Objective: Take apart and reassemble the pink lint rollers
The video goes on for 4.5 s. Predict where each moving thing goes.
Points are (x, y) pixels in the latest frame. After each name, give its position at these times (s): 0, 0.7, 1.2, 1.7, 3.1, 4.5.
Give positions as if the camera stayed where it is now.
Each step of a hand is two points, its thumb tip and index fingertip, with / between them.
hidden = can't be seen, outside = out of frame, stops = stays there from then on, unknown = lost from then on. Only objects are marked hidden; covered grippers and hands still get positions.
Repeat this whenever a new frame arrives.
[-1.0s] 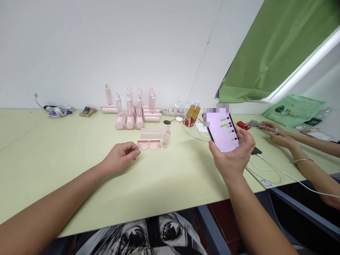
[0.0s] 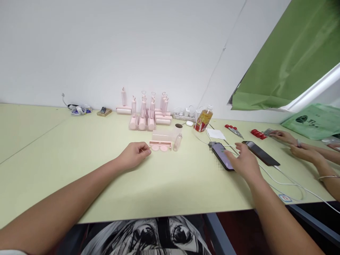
right hand: (225, 150)/(234, 144) (178, 125)/(177, 124) (184, 128)/(184, 120) (236, 161)/(239, 155) (238, 165)/(233, 158) (243, 169)/(237, 160)

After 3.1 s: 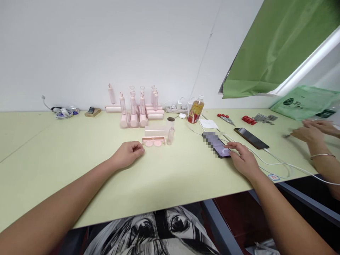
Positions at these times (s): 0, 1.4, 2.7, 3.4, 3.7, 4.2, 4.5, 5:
right hand: (231, 152)/(226, 146) (235, 155)/(230, 147) (226, 149)/(227, 144) (226, 146)/(223, 140) (220, 148)/(216, 142) (226, 137)/(223, 129) (188, 113)/(181, 111) (173, 125)/(173, 123)

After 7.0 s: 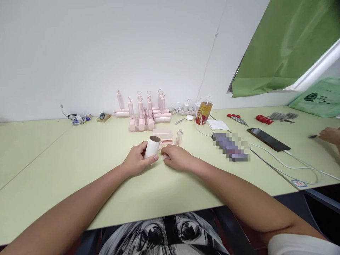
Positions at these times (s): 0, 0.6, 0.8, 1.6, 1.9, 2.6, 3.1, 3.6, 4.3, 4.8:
white lint roll: (152, 148) (152, 148) (152, 149) (154, 153) (154, 153) (152, 156) (143, 147) (144, 148) (149, 150) (154, 144)
pink round end cap: hidden (165, 143) (167, 139) (160, 143) (159, 143) (154, 147) (141, 134) (142, 136) (141, 143) (141, 149)
left hand: (157, 156)/(153, 152) (157, 157)/(154, 151) (158, 158)/(155, 151) (160, 163)/(159, 152) (160, 163)/(159, 152) (158, 163)/(156, 153) (148, 145)/(139, 129) (149, 146)/(142, 132) (153, 150)/(143, 141) (155, 153)/(150, 145)
right hand: (165, 158)/(162, 157) (165, 148)/(162, 142) (164, 144)/(167, 137) (161, 149)/(159, 143) (161, 148)/(155, 142) (162, 161)/(157, 138) (159, 158)/(152, 146) (159, 161)/(156, 155) (161, 154)/(163, 154) (166, 140)/(168, 132)

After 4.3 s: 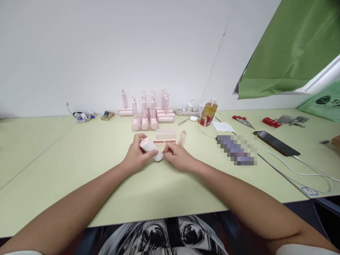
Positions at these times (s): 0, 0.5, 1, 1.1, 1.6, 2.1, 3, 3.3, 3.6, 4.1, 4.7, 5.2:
white lint roll: (151, 149) (157, 144) (159, 152) (159, 152) (158, 152) (158, 153) (158, 153) (160, 153) (160, 153) (160, 153) (157, 147) (152, 146)
pink round end cap: hidden (171, 139) (167, 146) (167, 145) (166, 145) (166, 147) (167, 149) (167, 148) (166, 149) (168, 148) (163, 140) (154, 136)
left hand: (156, 150)/(146, 140) (158, 153)/(153, 145) (163, 164)/(164, 151) (163, 164)/(164, 150) (162, 163)/(164, 150) (163, 163)/(164, 149) (162, 164)/(164, 150) (163, 165)/(164, 150) (164, 164)/(164, 151) (163, 164)/(164, 151) (162, 157)/(159, 144) (155, 154)/(152, 133)
right hand: (164, 154)/(166, 154) (169, 140)/(171, 132) (165, 149)/(163, 141) (165, 150)/(162, 142) (165, 149)/(160, 141) (166, 148)/(161, 142) (166, 148)/(160, 143) (166, 148)/(160, 144) (166, 150)/(161, 144) (164, 154)/(161, 141) (165, 154)/(165, 132) (163, 155)/(160, 139)

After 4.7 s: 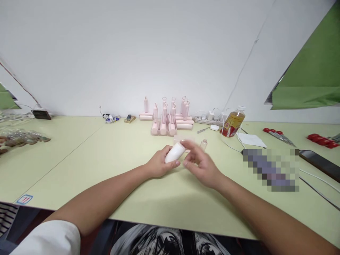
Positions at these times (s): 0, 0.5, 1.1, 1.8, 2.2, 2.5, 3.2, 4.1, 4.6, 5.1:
white lint roll: (175, 153) (170, 151) (158, 142) (160, 143) (165, 147) (168, 151) (170, 155) (172, 163) stops
pink round end cap: (182, 146) (173, 142) (159, 132) (161, 132) (167, 136) (172, 139) (176, 144) hidden hidden hidden
pink roller frame: (178, 148) (178, 148) (178, 148) (171, 158) (171, 166) (175, 168) stops
left hand: (180, 163)/(177, 150) (173, 159)/(170, 139) (163, 143)/(155, 131) (163, 143)/(156, 130) (170, 146)/(163, 134) (173, 151)/(167, 137) (174, 155)/(174, 142) (176, 172)/(185, 159) (177, 166)/(185, 156) (175, 167)/(184, 156)
right hand: (184, 161)/(186, 138) (181, 162)/(178, 145) (172, 166)/(168, 151) (184, 167)/(173, 163) (177, 161)/(177, 154) (181, 155)/(180, 151) (181, 152)/(181, 155) (178, 159)/(177, 162) (180, 159)/(178, 162) (179, 160)/(180, 163)

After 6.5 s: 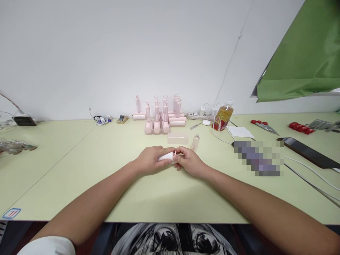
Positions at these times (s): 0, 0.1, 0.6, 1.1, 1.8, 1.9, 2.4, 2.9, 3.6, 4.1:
white lint roll: (166, 157) (166, 156) (166, 155) (166, 155) (166, 152) (166, 153) (168, 152) (167, 152) (156, 144) (157, 147)
pink roller frame: (171, 162) (171, 162) (170, 162) (170, 162) (170, 159) (171, 161) (175, 156) (174, 156) (163, 146) (163, 148)
translucent pink roller handle: (195, 143) (195, 143) (195, 143) (195, 143) (195, 143) (195, 143) (195, 143) (195, 143) (196, 140) (183, 150)
left hand: (171, 161)/(175, 149) (172, 160)/(175, 150) (172, 159)/(172, 154) (173, 159)/(173, 153) (169, 153)/(167, 140) (172, 157)/(170, 142) (147, 139)/(147, 126) (159, 143)/(157, 133) (160, 144)/(155, 133) (160, 145)/(158, 135)
right hand: (171, 156)/(174, 156) (171, 156)/(174, 156) (172, 155)/(174, 155) (171, 157)/(173, 155) (170, 159)/(172, 160) (170, 158)/(173, 162) (174, 151)/(178, 157) (173, 152)/(175, 156) (193, 140)/(197, 132) (178, 154)/(176, 152)

